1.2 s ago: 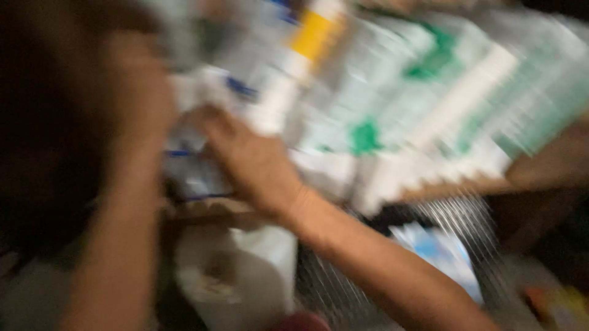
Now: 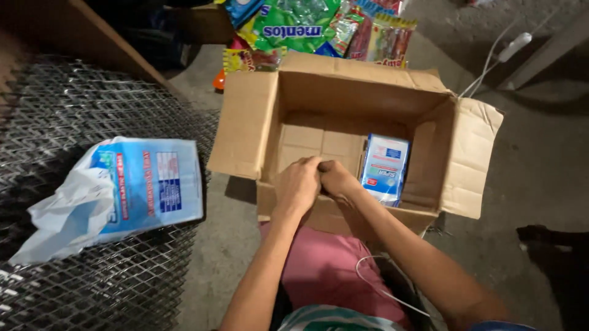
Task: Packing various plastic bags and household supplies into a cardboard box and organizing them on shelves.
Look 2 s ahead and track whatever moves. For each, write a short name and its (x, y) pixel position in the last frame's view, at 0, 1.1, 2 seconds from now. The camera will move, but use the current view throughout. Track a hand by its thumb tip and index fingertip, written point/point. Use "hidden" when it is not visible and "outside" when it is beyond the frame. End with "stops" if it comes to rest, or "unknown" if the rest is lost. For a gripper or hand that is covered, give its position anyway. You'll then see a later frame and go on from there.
small blue and white pack of plastic bags: (385, 169) (377, 181) (362, 180)
left hand: (313, 168)/(315, 159) (321, 170)/(309, 173) (322, 169)/(311, 172)
right hand: (311, 176)/(307, 175) (379, 179)/(377, 165) (354, 177)/(345, 157)

